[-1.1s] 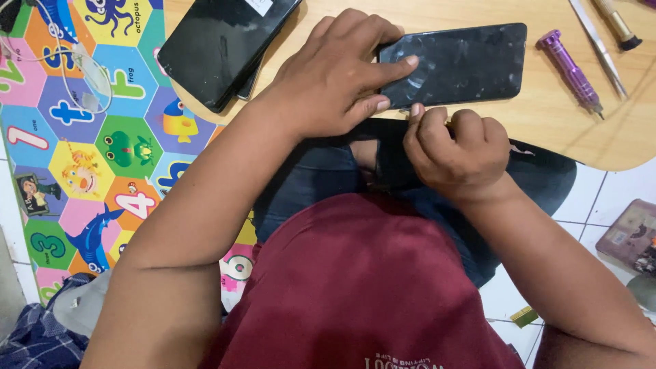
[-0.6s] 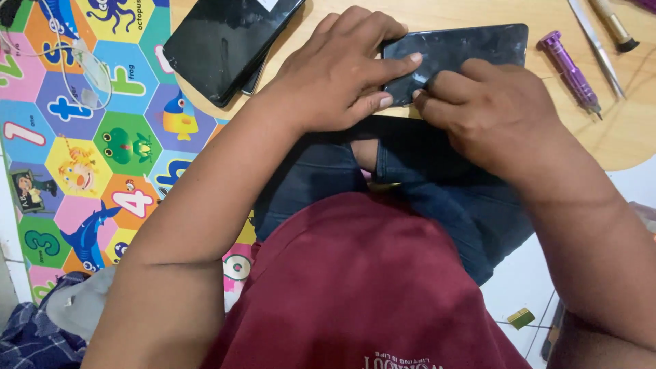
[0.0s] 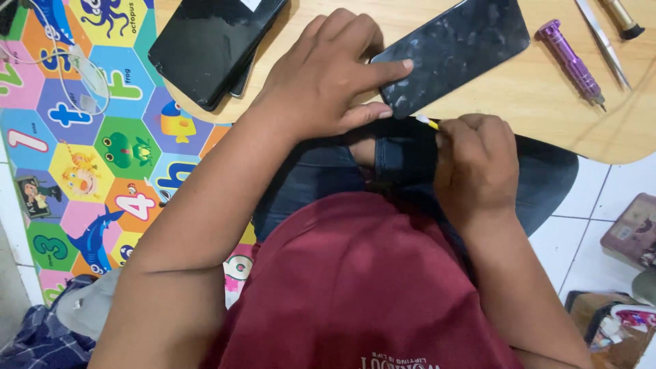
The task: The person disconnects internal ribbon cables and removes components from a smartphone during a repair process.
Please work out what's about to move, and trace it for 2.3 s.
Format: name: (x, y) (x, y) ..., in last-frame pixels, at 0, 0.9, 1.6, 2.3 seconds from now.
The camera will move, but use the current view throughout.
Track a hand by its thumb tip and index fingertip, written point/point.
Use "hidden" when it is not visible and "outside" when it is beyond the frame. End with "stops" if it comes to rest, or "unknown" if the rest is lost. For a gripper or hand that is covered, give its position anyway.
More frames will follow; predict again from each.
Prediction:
black smartphone with smudged screen: (451, 52) (453, 51) (444, 58) (440, 62)
thin yellow pry tool: (435, 125) (441, 172) (438, 187) (427, 180)
left hand: (384, 111)/(405, 67) (396, 128)/(417, 84) (395, 131)/(417, 89) (394, 129)/(415, 90)
right hand: (443, 137)/(444, 122) (437, 176)/(436, 135) (433, 175)/(435, 134) (422, 168)/(431, 128)

